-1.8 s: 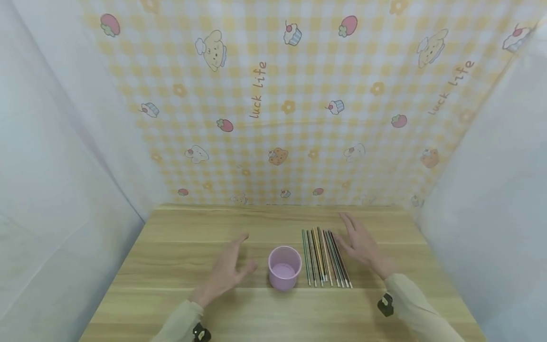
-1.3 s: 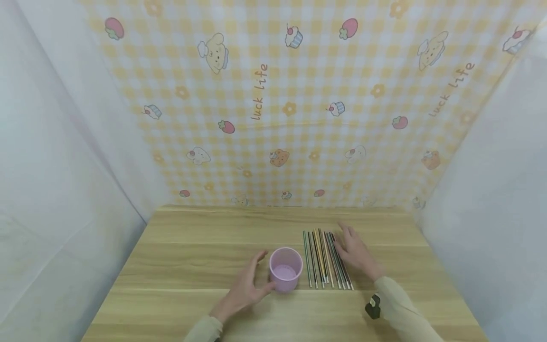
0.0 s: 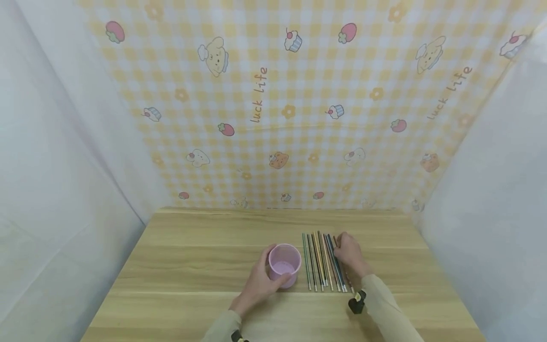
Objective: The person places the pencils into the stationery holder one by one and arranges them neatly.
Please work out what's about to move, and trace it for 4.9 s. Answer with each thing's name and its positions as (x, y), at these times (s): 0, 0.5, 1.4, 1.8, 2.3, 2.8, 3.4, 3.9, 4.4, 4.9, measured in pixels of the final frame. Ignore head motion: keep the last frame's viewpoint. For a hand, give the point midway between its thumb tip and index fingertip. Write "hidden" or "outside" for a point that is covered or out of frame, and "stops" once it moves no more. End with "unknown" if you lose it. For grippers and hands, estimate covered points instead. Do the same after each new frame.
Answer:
dark red pencil: (344, 263) (349, 259) (340, 208) (312, 206) (291, 221) (283, 241) (280, 248) (289, 248) (282, 246) (282, 246)
right hand: (336, 248) (339, 239) (341, 191) (317, 190) (296, 206) (286, 225) (281, 238) (290, 232) (319, 221) (332, 233)

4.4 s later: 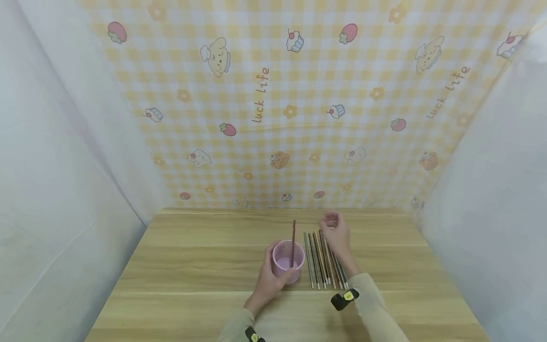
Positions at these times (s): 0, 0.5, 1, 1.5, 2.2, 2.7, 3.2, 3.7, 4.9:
dark blue striped pencil: (337, 259) (337, 259) (337, 259) (340, 260) (340, 256) (340, 243) (334, 228) (323, 209) (294, 233)
right hand: (320, 220) (333, 232) (335, 243) (334, 247) (333, 242) (336, 230) (335, 212) (324, 197) (291, 220)

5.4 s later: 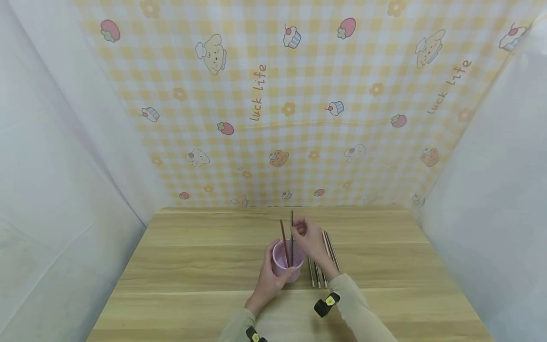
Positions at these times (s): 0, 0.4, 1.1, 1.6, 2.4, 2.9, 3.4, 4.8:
green pencil: (332, 255) (332, 255) (332, 255) (332, 255) (332, 255) (338, 262) (338, 263) (331, 241)
right hand: (289, 228) (292, 230) (311, 225) (321, 229) (329, 239) (332, 246) (334, 250) (332, 213)

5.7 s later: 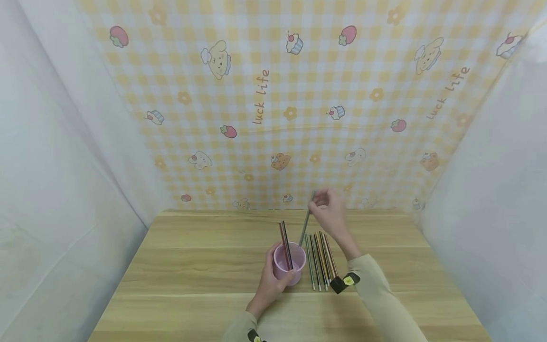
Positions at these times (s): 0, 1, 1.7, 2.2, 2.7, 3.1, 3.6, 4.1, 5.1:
green pencil: (306, 222) (296, 242) (295, 242) (287, 245) stops
red striped pencil: (332, 259) (332, 259) (332, 259) (332, 259) (332, 259) (332, 259) (332, 259) (335, 263) (345, 252)
right hand: (310, 201) (295, 224) (293, 227) (292, 228) (309, 227) (324, 233) (329, 240) (329, 248) (339, 232)

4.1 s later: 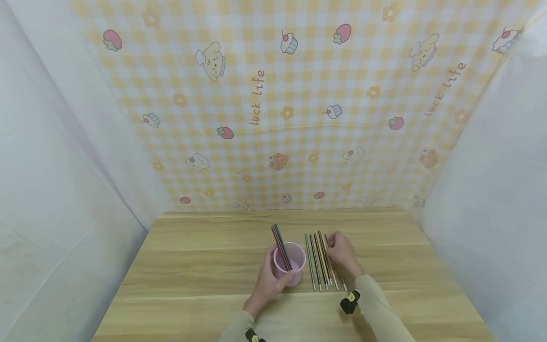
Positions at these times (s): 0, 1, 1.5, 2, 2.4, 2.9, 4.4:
red striped pencil: (335, 262) (345, 251) (334, 230) (322, 219) (307, 222) (298, 235) (288, 245)
right hand: (329, 248) (338, 232) (333, 213) (321, 205) (307, 208) (298, 218) (309, 228)

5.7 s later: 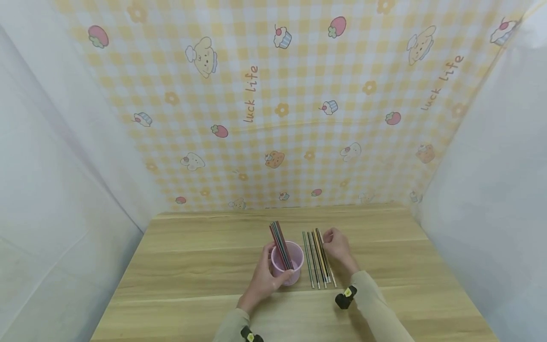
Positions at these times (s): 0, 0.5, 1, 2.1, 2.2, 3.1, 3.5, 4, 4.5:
light natural wood pencil: (329, 260) (333, 258) (336, 257) (325, 234) (323, 233) (300, 226) (294, 237) (293, 242) (288, 241)
right hand: (324, 244) (327, 244) (329, 240) (322, 217) (320, 215) (298, 206) (291, 218) (290, 226) (296, 229)

